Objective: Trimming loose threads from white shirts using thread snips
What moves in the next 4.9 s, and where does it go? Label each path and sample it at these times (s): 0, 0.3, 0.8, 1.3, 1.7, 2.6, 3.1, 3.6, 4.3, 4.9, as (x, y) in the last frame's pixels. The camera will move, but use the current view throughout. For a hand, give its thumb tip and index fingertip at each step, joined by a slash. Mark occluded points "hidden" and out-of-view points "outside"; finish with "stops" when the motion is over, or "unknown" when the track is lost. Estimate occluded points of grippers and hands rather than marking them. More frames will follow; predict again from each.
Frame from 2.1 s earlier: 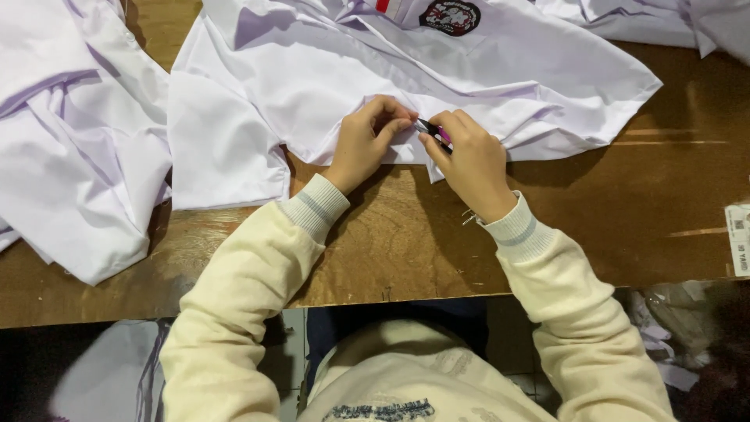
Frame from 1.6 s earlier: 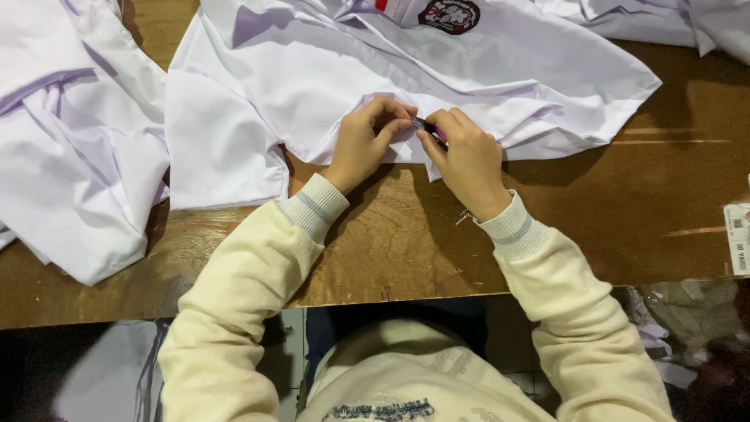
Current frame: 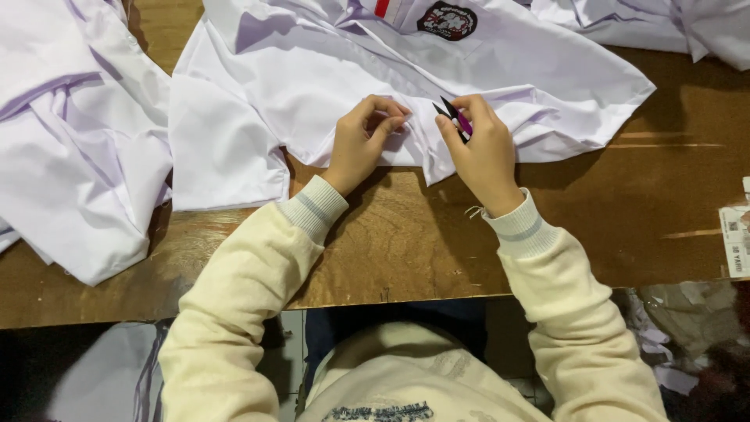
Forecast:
purple and black thread snips: (456, 121) (455, 118) (455, 122) (451, 124) (448, 124) (447, 125) (443, 132) (447, 128) (453, 124) (455, 134)
left hand: (402, 116)/(399, 115) (327, 55)/(327, 51) outside (303, 23)/outside (413, 142)/(404, 126) (411, 128)/(406, 127) (363, 115)/(361, 112) (378, 149)/(374, 145) (405, 147)/(400, 148) unknown
right hand: (442, 117)/(454, 108) (442, 116)/(451, 110) (445, 120)/(454, 117) (418, 136)/(447, 111) (418, 150)/(439, 118) (429, 131)/(442, 113) (426, 144)/(438, 120) (435, 141)/(440, 115) (435, 143)/(441, 114) (440, 147)/(443, 126)

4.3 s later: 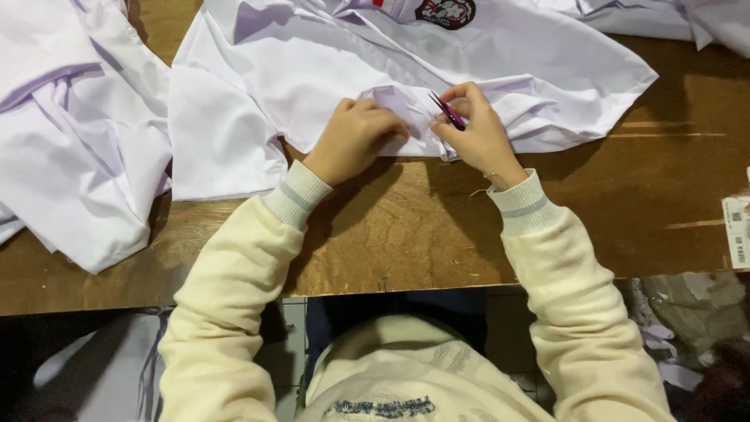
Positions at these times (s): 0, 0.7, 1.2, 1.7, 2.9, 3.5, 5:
purple and black thread snips: (450, 114) (452, 124) (451, 131) (450, 143) (578, 167) (611, 125) (668, 127)
white shirt with crest and flag patch: (395, 68) (397, 69) (396, 71) (393, 68) (430, 103) (430, 82) (455, 125)
right hand: (432, 132)/(438, 104) (437, 137)/(440, 115) (437, 149)/(439, 124) (446, 158)/(435, 144) (549, 178)/(590, 171) (568, 123)/(599, 130) (626, 135)/(665, 123)

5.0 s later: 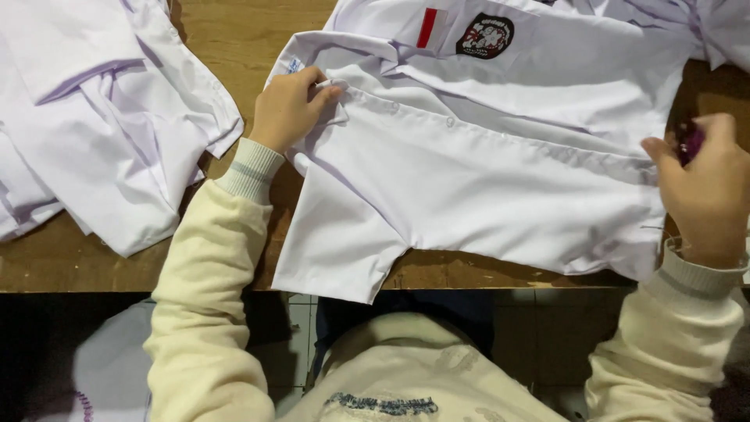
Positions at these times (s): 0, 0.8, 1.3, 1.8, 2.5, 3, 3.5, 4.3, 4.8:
purple and black thread snips: (688, 141) (389, 110) (391, 105) (392, 104) (360, 89) (365, 85) (369, 82) stops
white shirt with crest and flag patch: (475, 131) (470, 123) (470, 121) (469, 120) stops
left hand: (338, 87)/(319, 94) (334, 84)/(324, 76) (335, 112)/(330, 80) (311, 74)/(307, 62) (316, 77)/(324, 76) (315, 78)/(330, 77) (344, 94)/(338, 86) (339, 97)/(340, 89) (335, 98)/(355, 91)
right hand: (645, 147)/(685, 137) (376, 114)/(390, 105) (379, 106)/(393, 106) (382, 105)/(390, 103) (343, 89)/(358, 96) (350, 83)/(357, 95) (354, 79)/(360, 89) (355, 78)/(364, 88) (359, 76)/(365, 85)

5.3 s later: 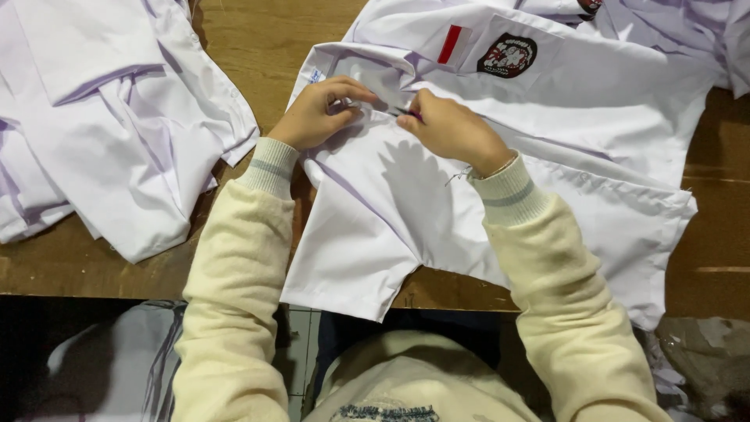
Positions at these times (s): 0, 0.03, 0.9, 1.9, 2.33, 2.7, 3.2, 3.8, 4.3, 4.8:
purple and black thread snips: (408, 115) (402, 119) (376, 115) (373, 113) (370, 112) (369, 111) (367, 112) (375, 109) (367, 111) (367, 112)
right hand: (398, 116)/(415, 120) (393, 121)/(409, 123) (371, 116)/(380, 123) (372, 113)/(381, 125) (371, 111)/(379, 122) (369, 110)/(377, 122) (369, 111)/(377, 121) (375, 106)/(385, 117) (370, 109)/(377, 120) (368, 111)/(376, 121)

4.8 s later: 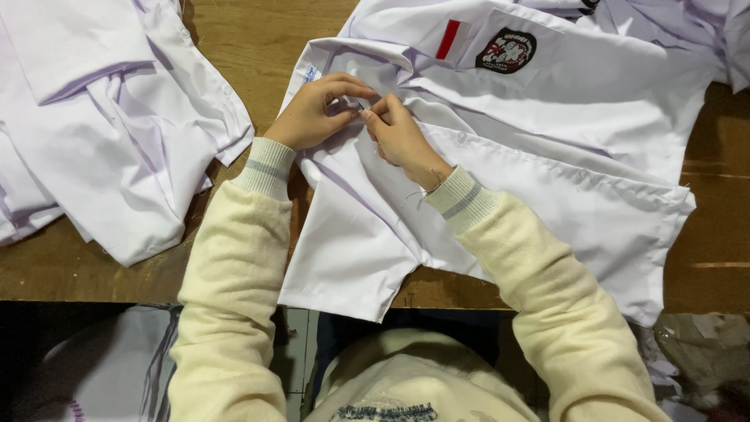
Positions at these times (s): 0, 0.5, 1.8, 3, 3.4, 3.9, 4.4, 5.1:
purple and black thread snips: (364, 110) (371, 107) (401, 86) (393, 130) (380, 117) (374, 113) stops
left hand: (354, 112)/(374, 96) (355, 113)/(374, 93) (364, 117)/(372, 84) (359, 122)/(377, 110) (359, 116)/(376, 104) stops
right hand: (365, 109)/(373, 119) (371, 106)/(379, 116) (366, 98)/(387, 86) (392, 132)/(400, 134) (381, 125)/(385, 122) (377, 118)/(378, 120) stops

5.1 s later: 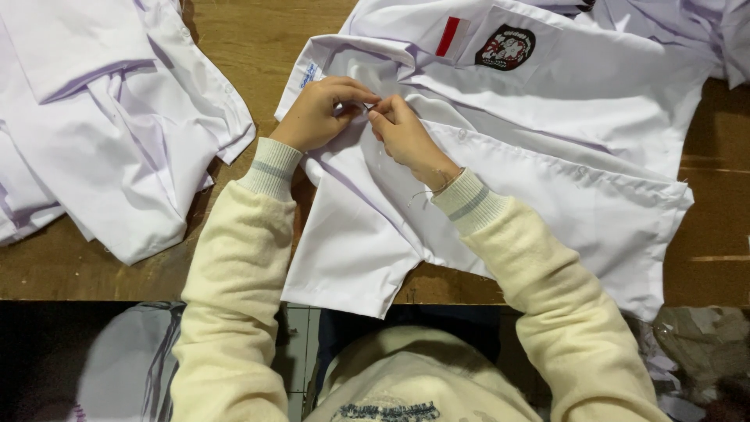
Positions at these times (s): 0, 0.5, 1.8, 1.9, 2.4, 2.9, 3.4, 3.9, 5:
purple and black thread snips: (371, 110) (372, 112) (474, 55) (475, 55) (436, 92) (418, 96) (430, 87) (435, 82) (444, 115)
white shirt with crest and flag patch: (483, 130) (482, 130) (496, 141) (496, 141) (491, 140) (483, 136) stops
left hand: (353, 109)/(377, 101) (348, 110)/(377, 97) outside (288, 4)/(290, 8) (387, 126)/(389, 118) (383, 127)/(388, 115) (400, 125)/(398, 112) (398, 132)/(418, 113) (404, 128)/(420, 104)
right hand: (374, 111)/(375, 118) (374, 113)/(377, 118) (463, 56)/(467, 53) (461, 57)/(466, 53) (414, 115)/(423, 88) (407, 111)/(410, 94) (413, 103)/(417, 86) (416, 97)/(421, 80) (430, 131)/(426, 117)

